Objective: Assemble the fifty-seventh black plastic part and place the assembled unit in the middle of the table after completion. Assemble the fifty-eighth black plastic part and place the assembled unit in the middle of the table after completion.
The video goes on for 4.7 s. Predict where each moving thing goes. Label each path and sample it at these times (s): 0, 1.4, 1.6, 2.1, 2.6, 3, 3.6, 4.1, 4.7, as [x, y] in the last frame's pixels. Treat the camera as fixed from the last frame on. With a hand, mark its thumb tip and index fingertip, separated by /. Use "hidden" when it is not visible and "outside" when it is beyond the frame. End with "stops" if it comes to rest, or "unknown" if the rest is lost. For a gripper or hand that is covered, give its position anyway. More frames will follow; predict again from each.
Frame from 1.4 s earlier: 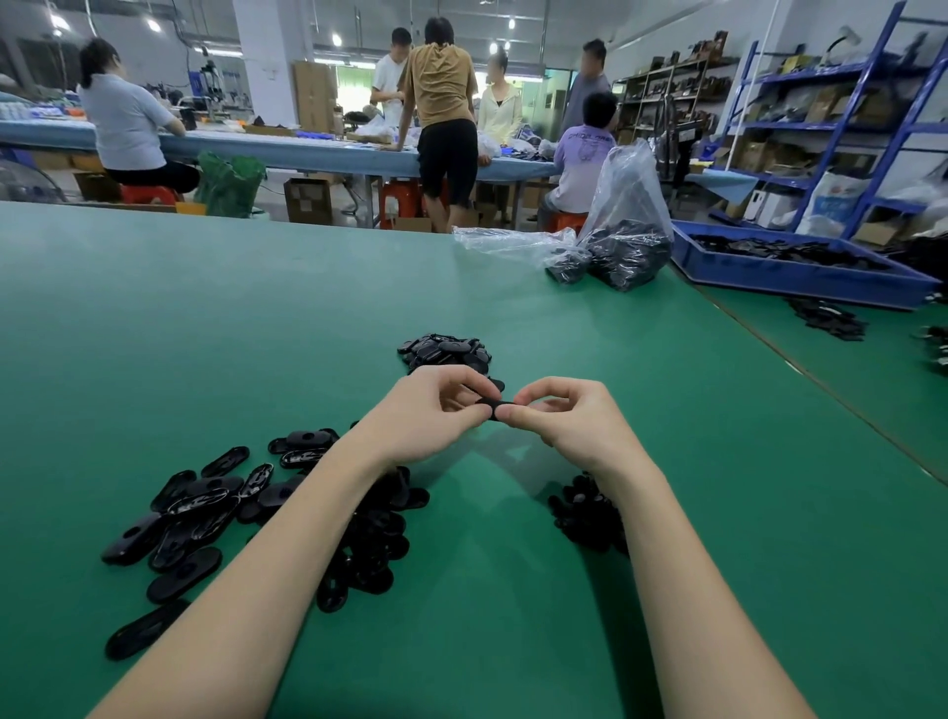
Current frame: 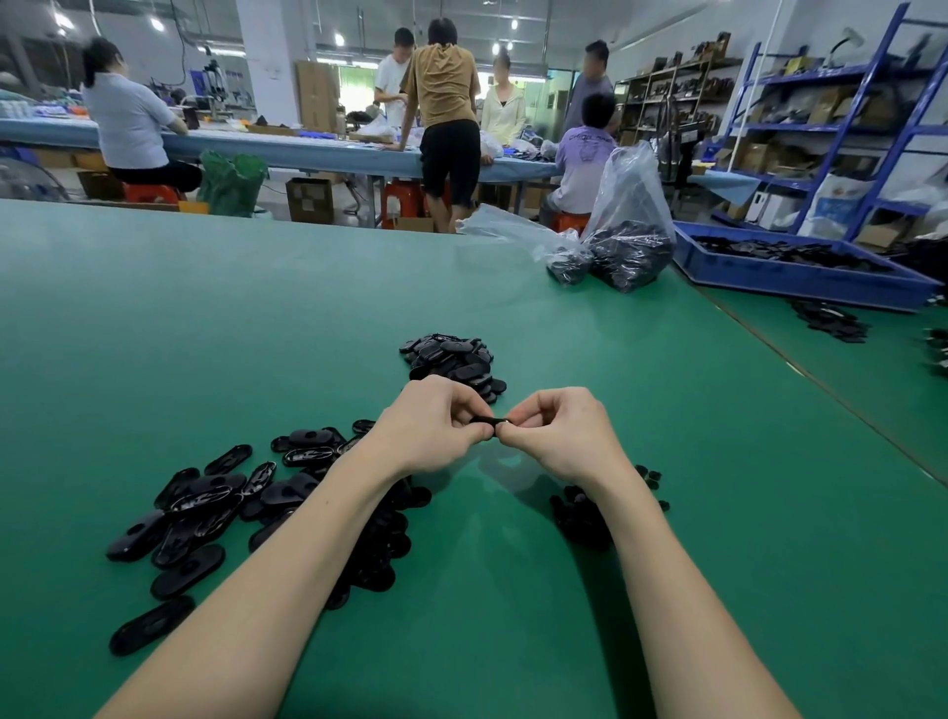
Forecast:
black oval plastic shell: [487, 421] [471, 358] [471, 358] hidden hidden hidden hidden hidden hidden
black oval plastic shell: [415, 497] [415, 497] [415, 497] [421, 480] [494, 432] [485, 427] [499, 400] [492, 410] [496, 406]
left hand: [492, 427]/[494, 426] [451, 368]/[453, 372] [433, 370]/[434, 392] [450, 395]/[458, 403] [480, 443]/[492, 427] [481, 446]/[483, 423] [507, 407]/[500, 405] [489, 417]/[490, 395] [490, 416]/[493, 393]
right hand: [497, 428]/[510, 429] [504, 427]/[502, 427] [480, 443]/[476, 447] [434, 477]/[437, 476] [516, 433]/[521, 443] [545, 507]/[548, 489] [509, 415]/[518, 414] [512, 418]/[520, 412] [523, 407]/[515, 402]

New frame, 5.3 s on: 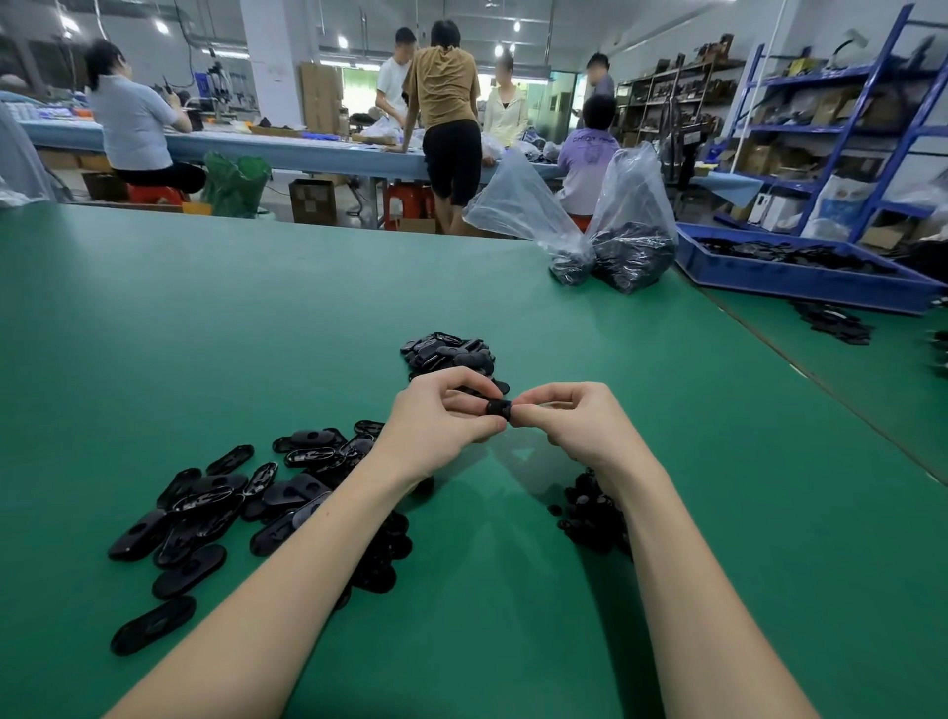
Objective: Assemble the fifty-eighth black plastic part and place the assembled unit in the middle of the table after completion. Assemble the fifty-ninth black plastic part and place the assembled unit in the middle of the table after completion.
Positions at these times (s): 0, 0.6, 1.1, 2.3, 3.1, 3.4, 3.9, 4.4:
black oval plastic shell: [498, 408] [496, 410] [488, 413] [458, 344] hidden hidden hidden hidden
black oval plastic shell: hidden hidden hidden [440, 440] [480, 428] [478, 412] [495, 419] [494, 407]
small black plastic insert: hidden hidden hidden hidden hidden hidden [532, 460] [509, 406]
left hand: [505, 425]/[501, 399] [495, 424]/[497, 406] [492, 426]/[490, 409] [456, 337]/[455, 336] [475, 416]/[488, 406] [462, 407]/[488, 394] [484, 421]/[497, 402] [495, 426]/[494, 400]
right hand: [511, 410]/[515, 411] [502, 414]/[516, 413] [500, 419]/[510, 417] [488, 431]/[490, 435] [493, 425]/[490, 412] [551, 477]/[551, 473] [534, 462]/[539, 464] [517, 409]/[513, 407]

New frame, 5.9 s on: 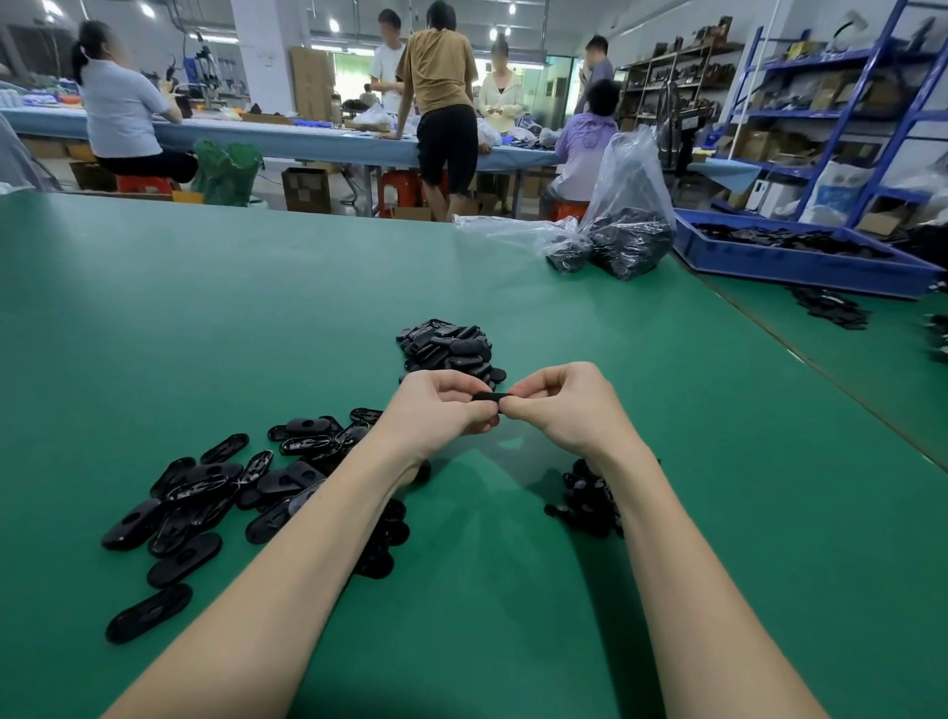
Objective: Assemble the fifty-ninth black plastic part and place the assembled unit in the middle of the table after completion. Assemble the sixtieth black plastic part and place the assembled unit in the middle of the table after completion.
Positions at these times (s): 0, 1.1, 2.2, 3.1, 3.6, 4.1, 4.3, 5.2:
black oval plastic shell: [490, 397] [466, 334] hidden hidden hidden hidden hidden hidden
black oval plastic shell: hidden hidden hidden [485, 403] [500, 404] [506, 395] [506, 392] [494, 393]
small black plastic insert: hidden hidden hidden [534, 454] [515, 397] [519, 393] [515, 395] hidden
left hand: [491, 415]/[486, 400] [465, 327]/[455, 328] [463, 432]/[457, 413] [485, 397]/[482, 402] [498, 402]/[499, 388] [494, 395]/[491, 386] [501, 398]/[496, 387] [488, 407]/[493, 394]
right hand: [502, 403]/[512, 403] [498, 403]/[497, 415] [510, 437]/[517, 443] [535, 452]/[535, 447] [518, 398]/[518, 401] [521, 395]/[524, 393] [516, 398]/[523, 396] [500, 398]/[513, 400]

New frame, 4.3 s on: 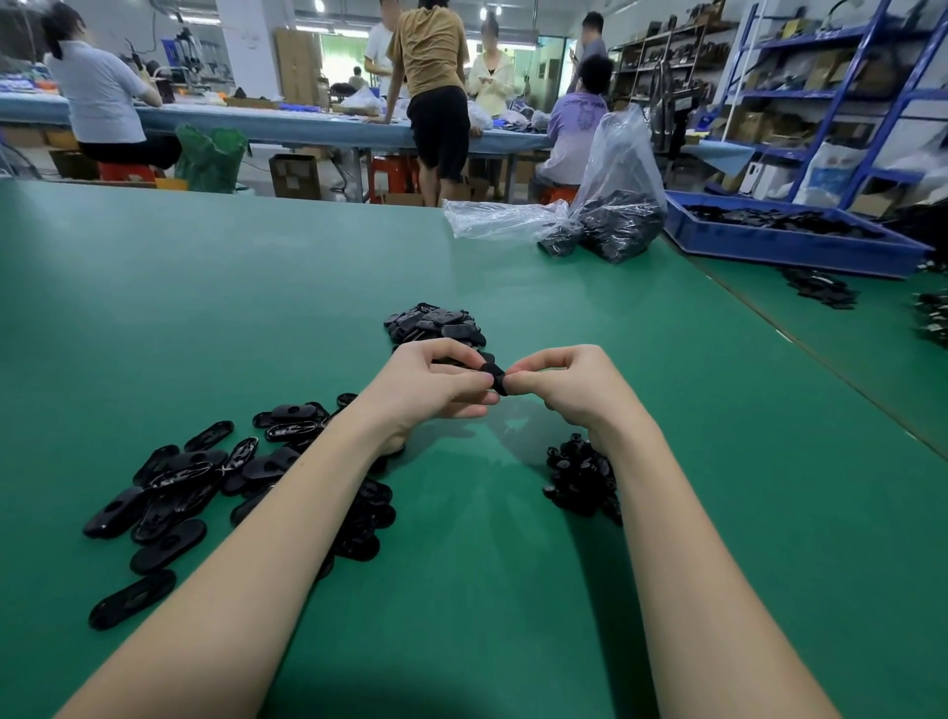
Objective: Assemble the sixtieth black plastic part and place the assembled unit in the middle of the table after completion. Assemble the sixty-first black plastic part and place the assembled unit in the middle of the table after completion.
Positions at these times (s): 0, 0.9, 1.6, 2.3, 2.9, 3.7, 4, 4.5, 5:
black oval plastic shell: [493, 375] [481, 376] [482, 376] [480, 367] [455, 316] hidden hidden hidden hidden
black oval plastic shell: [395, 441] [395, 441] [395, 441] [395, 441] [395, 441] [393, 435] [440, 396] [477, 386] [478, 386]
left hand: [488, 381]/[483, 370] [475, 391]/[480, 377] [480, 390]/[479, 378] [476, 383]/[481, 362] [455, 307]/[448, 305] [415, 362]/[434, 372] [433, 363]/[448, 372] [474, 388]/[478, 377] [458, 404]/[469, 379]
right hand: [504, 381]/[511, 379] [487, 382]/[500, 383] [489, 383]/[502, 384] [491, 369]/[501, 371] [501, 376]/[501, 377] [385, 451]/[383, 415] [447, 386]/[439, 398] [549, 441]/[557, 423] [537, 417]/[541, 420]

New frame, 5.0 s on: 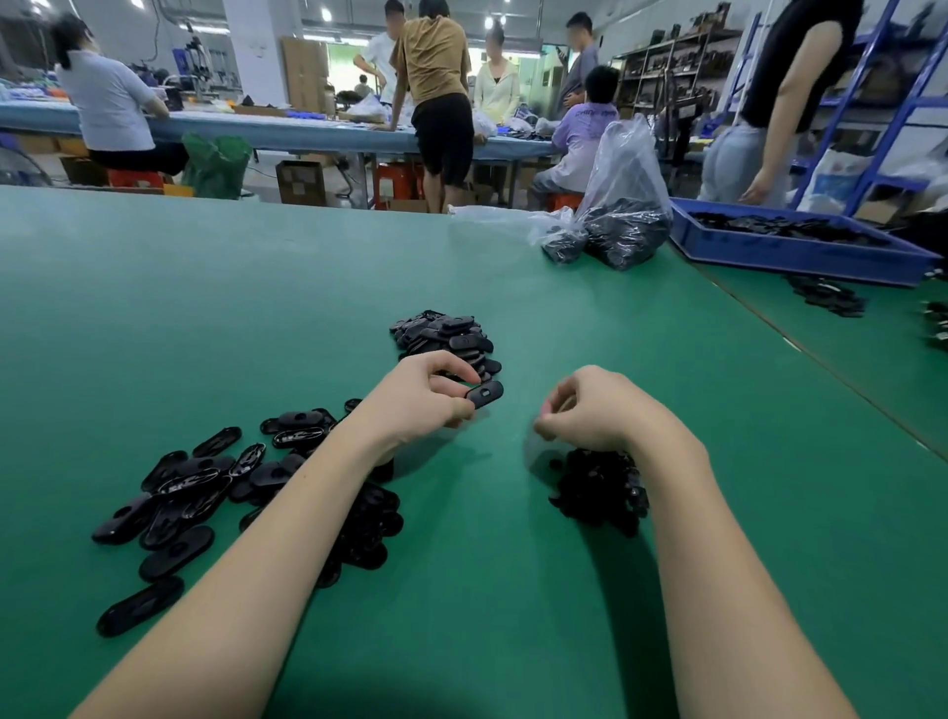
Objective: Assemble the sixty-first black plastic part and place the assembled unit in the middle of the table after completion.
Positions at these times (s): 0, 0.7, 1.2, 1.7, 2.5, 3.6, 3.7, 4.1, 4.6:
black oval plastic shell: [484, 394] [490, 393] [491, 391] [491, 391] [487, 385] [468, 384] [450, 369] [452, 331] [454, 344]
small black plastic insert: [538, 426] [503, 386] [509, 385] [499, 388] hidden hidden hidden hidden hidden
left hand: [464, 412]/[475, 387] [474, 409]/[483, 387] [473, 408]/[482, 386] [483, 410]/[490, 388] [481, 390]/[486, 382] [462, 396]/[466, 379] [444, 376]/[447, 360] [449, 338]/[448, 324] [437, 343]/[437, 343]
right hand: [544, 426]/[547, 429] [508, 386]/[504, 383] [512, 389]/[512, 385] [503, 392]/[505, 389] [492, 390]/[505, 387] [493, 394]/[502, 392] [494, 395]/[500, 396] [491, 400]/[492, 405] [369, 450]/[420, 444]

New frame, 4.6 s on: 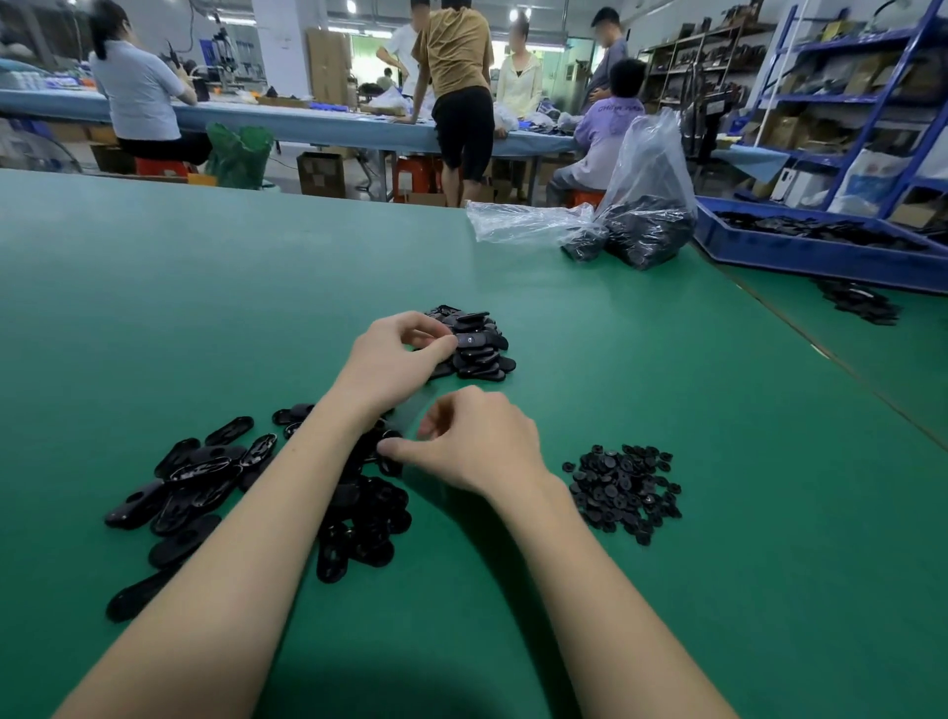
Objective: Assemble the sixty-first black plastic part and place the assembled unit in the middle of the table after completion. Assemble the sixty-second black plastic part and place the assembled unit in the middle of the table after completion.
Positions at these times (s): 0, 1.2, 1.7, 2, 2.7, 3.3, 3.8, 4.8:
black oval plastic shell: [390, 452] [495, 386] [493, 378] [496, 381] [500, 382] [506, 391] stops
small black plastic insert: hidden hidden hidden hidden hidden [562, 425] [554, 415] [523, 385]
left hand: [452, 338]/[451, 338] [480, 393]/[490, 378] [478, 377]/[487, 373] [481, 377]/[490, 375] [485, 375]/[492, 376] [493, 380]/[499, 383] [498, 381]/[504, 383] [505, 394]/[511, 382]
right hand: [380, 444]/[432, 440] [575, 454]/[579, 431] [571, 466]/[567, 454] [588, 443]/[569, 443] [599, 429]/[572, 433] [567, 420]/[560, 423] [561, 405]/[550, 410] [528, 389]/[528, 388]

